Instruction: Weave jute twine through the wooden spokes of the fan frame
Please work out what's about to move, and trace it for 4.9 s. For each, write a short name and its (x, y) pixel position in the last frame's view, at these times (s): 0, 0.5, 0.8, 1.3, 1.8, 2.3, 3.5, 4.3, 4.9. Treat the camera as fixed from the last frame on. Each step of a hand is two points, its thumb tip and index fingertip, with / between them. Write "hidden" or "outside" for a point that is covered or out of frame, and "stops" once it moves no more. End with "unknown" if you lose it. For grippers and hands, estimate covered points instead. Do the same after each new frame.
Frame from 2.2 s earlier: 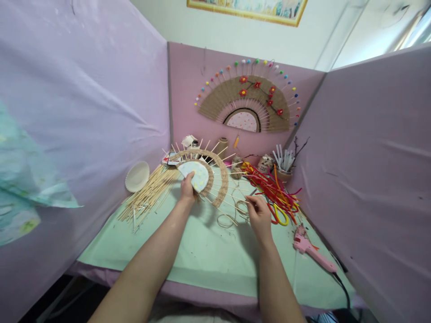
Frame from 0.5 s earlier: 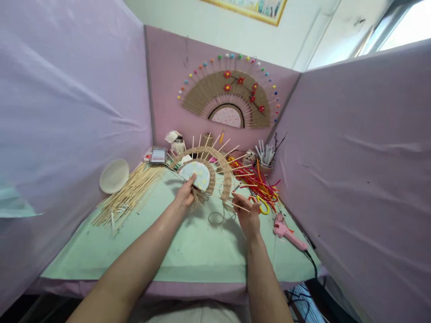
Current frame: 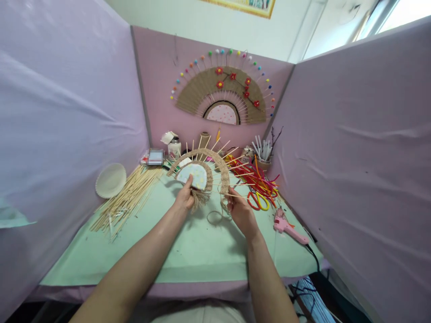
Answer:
woven fan frame with wooden spokes: (200, 166) (202, 166) (199, 164) (186, 161) (181, 159) (187, 160) (207, 173) (220, 183) (207, 183)
jute twine strand: (221, 212) (225, 208) (225, 209) (227, 208) (227, 208) (224, 209) (225, 215) (226, 211) (230, 207)
left hand: (193, 174)/(195, 172) (205, 183)/(205, 180) (201, 182)/(199, 179) (188, 176)/(187, 172) (189, 175)/(184, 167) (196, 176)/(192, 168) (202, 184)/(201, 182) (200, 178)/(196, 190) (225, 205)/(230, 206)
right hand: (238, 198)/(227, 188) (237, 195)/(232, 192) (233, 197)/(233, 190) (234, 198)/(235, 195) (234, 198)/(233, 192) (228, 201)/(226, 197) (231, 199)/(232, 201) (242, 195)/(237, 191) (230, 200)/(227, 198)

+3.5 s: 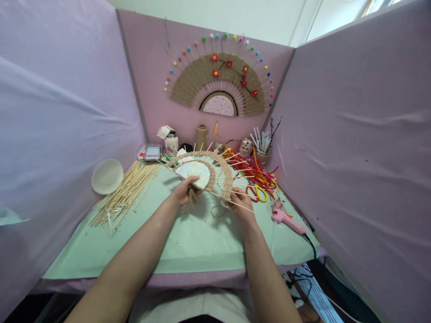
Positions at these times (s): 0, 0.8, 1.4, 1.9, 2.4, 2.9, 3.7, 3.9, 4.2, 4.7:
woven fan frame with wooden spokes: (203, 167) (216, 176) (203, 177) (202, 179) (203, 181) (203, 182) (202, 182) (203, 182) (205, 185) (206, 185)
jute twine strand: (222, 207) (223, 204) (227, 200) (230, 201) (234, 210) (237, 213) (241, 214) (240, 213) (234, 206) (237, 208)
left hand: (199, 177)/(198, 176) (196, 172)/(192, 183) (222, 198)/(227, 198) (219, 200)/(223, 200) (220, 204)/(225, 205) (220, 205)/(224, 205) (218, 206)/(223, 206) (218, 205)/(221, 205) (222, 206)/(223, 204) (222, 210)/(230, 204)
right hand: (228, 191)/(229, 193) (239, 187)/(234, 184) (227, 193)/(224, 191) (229, 194)/(228, 197) (241, 202)/(242, 208) (244, 212)/(246, 217) (251, 209)/(250, 212) (243, 209)/(244, 210) (231, 203)/(233, 213) (238, 202)/(242, 215)

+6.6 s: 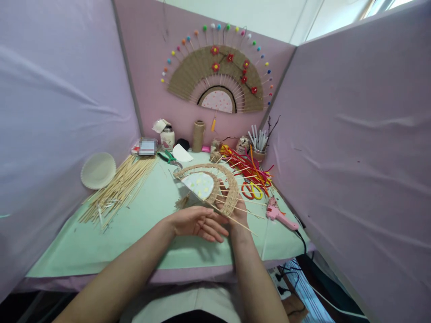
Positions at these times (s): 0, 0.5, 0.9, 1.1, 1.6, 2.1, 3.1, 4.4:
woven fan frame with wooden spokes: (212, 182) (212, 184) (206, 175) (200, 174) (189, 173) (190, 174) (201, 184) (200, 183)
jute twine strand: (235, 201) (229, 198) (225, 196) (220, 204) (210, 209) (212, 208) hidden (236, 208)
left hand: (216, 211)/(226, 224) (199, 190)/(208, 192) (193, 186)/(200, 182) (185, 182)/(196, 181) (177, 182)/(183, 179) (181, 185)/(181, 181) (186, 188)/(195, 188) (179, 187)/(192, 184)
right hand: (228, 187)/(221, 180) (229, 187)/(217, 183) (226, 190)/(225, 192) (224, 195)/(223, 202) (220, 202)/(216, 200) (224, 201)/(221, 200) unknown

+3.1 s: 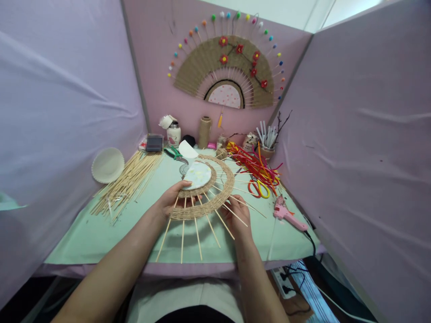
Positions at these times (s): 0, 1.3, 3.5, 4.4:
woven fan frame with wooden spokes: (207, 181) (206, 180) (168, 159) (184, 170)
jute twine strand: hidden (243, 207) (223, 176) (216, 189)
left hand: (192, 185)/(201, 185) (186, 183)/(198, 181) (150, 169)/(162, 162) (163, 171)/(176, 168)

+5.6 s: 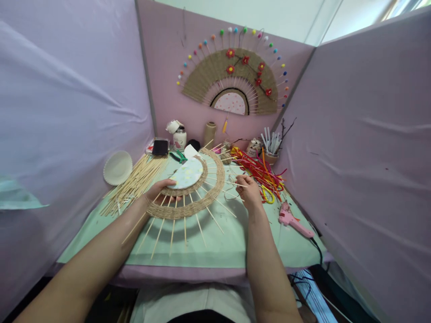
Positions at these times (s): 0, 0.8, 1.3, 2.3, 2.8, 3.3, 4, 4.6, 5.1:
woven fan frame with wooden spokes: (197, 181) (201, 186) (204, 191) (216, 203) (223, 211) (213, 218) (194, 229) (195, 227) (198, 224)
jute twine strand: (233, 184) (237, 186) (246, 183) (237, 184) (233, 185) (230, 184) (235, 187) (232, 188) (213, 176)
left hand: (177, 183)/(189, 182) (180, 187)/(193, 186) (181, 192)/(192, 194) (193, 202)/(205, 209) (199, 197)/(192, 206) (218, 184)/(218, 182) (206, 198)/(208, 196) (207, 195)/(211, 194) (206, 179)/(211, 184)
right hand: (237, 176)/(238, 178) (243, 173)/(242, 178) (256, 173)/(256, 177) unknown

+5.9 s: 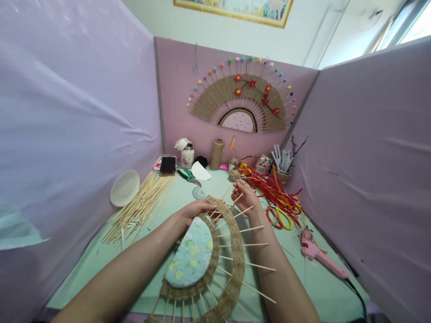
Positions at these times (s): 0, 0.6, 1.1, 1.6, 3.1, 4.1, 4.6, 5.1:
woven fan frame with wooden spokes: (213, 259) (211, 258) (211, 257) (211, 257) (211, 259) (202, 262) (197, 265) (195, 264)
jute twine strand: (232, 190) (205, 194) (210, 190) (219, 184) hidden (217, 201) (255, 184) hidden
left hand: (218, 207)/(223, 202) (217, 204)/(218, 202) (214, 196)/(221, 196) (215, 200)/(222, 198) (215, 198)/(212, 197) (208, 192)/(207, 194) stops
right hand: (236, 183)/(238, 181) (206, 193)/(207, 191) (210, 187)/(210, 183) (211, 175)/(210, 170) unknown

